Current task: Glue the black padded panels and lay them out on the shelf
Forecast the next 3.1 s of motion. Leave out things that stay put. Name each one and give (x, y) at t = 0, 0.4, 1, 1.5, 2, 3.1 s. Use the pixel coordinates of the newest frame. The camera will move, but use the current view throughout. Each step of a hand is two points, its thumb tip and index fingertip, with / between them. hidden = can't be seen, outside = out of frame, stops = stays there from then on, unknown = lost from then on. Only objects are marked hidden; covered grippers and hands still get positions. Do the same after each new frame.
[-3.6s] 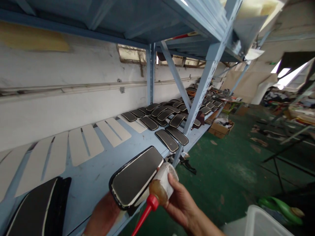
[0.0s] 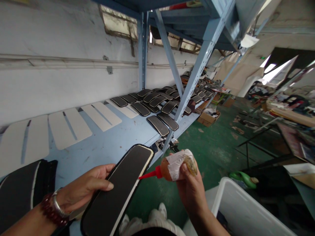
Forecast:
glue bottle with red nozzle: (176, 166) (171, 174) (169, 184) (165, 147) (161, 153) (194, 141)
black padded panel: (118, 191) (120, 187) (120, 175) (131, 171) (132, 170) (168, 155)
left hand: (116, 188)/(130, 173) (119, 182)/(129, 170) (120, 170)/(124, 164) (131, 169)/(136, 160) (132, 168)/(137, 159) (170, 158)/(169, 149)
right hand: (183, 163)/(184, 153) (179, 174)/(179, 157) (178, 188)/(179, 162) (171, 143)/(171, 139) (168, 150)/(168, 137) (198, 137)/(196, 136)

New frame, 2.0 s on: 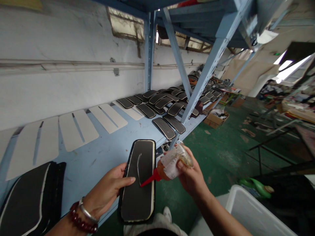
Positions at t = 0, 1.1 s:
glue bottle with red nozzle: (171, 164) (204, 148)
black padded panel: (139, 180) (177, 164)
left hand: (140, 178)/(144, 167) (180, 167)/(177, 157)
right hand: (179, 161)/(178, 145) (210, 143)/(206, 143)

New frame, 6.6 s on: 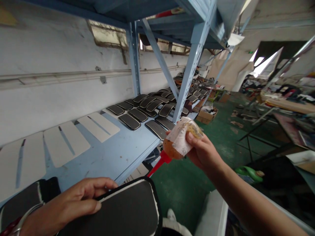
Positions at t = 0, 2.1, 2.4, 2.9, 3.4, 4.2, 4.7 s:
glue bottle with red nozzle: (180, 140) (186, 141) (185, 140) (181, 146) (175, 155) (171, 171) (178, 161)
black padded panel: (121, 213) hidden (128, 182) (129, 181) (126, 186) (125, 182) (128, 173)
right hand: (187, 133)/(179, 125) (191, 135)/(187, 132) (190, 135)/(188, 132) (185, 142)/(184, 137) (180, 151)/(179, 142) (179, 170)/(176, 151) (186, 161)/(184, 146)

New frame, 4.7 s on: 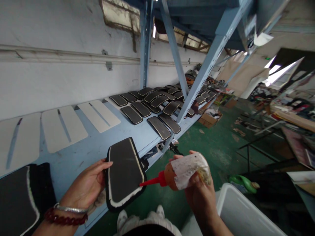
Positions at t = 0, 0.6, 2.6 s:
glue bottle with red nozzle: (185, 172) (189, 169) (152, 166)
black padded panel: (125, 173) (129, 165) (132, 150)
left hand: (114, 164)/(116, 159) (114, 164)/(117, 156) (137, 166)/(136, 155)
right hand: (196, 175)/(193, 155) (199, 172)/(198, 154) (160, 157)/(153, 155)

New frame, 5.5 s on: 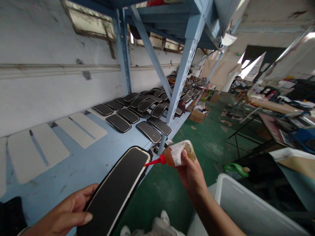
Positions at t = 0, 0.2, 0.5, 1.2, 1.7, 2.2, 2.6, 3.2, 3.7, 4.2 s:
glue bottle with red nozzle: (177, 154) (175, 157) (171, 162) (165, 181) (165, 196) (165, 169) (165, 153) (169, 162) (189, 162) (205, 176)
black padded panel: hidden (118, 193) (119, 195) (120, 191) (119, 190) (121, 189) (133, 193) (132, 192) (132, 169) (140, 145)
right hand: (183, 150)/(183, 146) (181, 153)/(180, 148) (177, 158)/(177, 152) (172, 178)/(172, 162) (175, 203)/(173, 170) (169, 163)/(169, 158) (170, 152)/(174, 143) (173, 167)/(177, 148) (191, 160)/(189, 156) (205, 173)/(205, 171)

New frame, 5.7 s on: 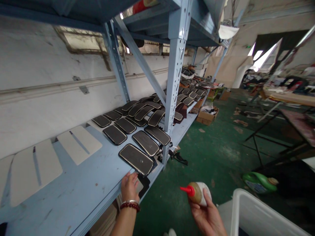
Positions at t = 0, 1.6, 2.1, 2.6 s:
glue bottle with red nozzle: (198, 193) (166, 155) (165, 150) (164, 168)
right hand: (200, 188)/(199, 186) (168, 152)/(166, 151) (168, 147)/(166, 147) (166, 162)/(165, 162)

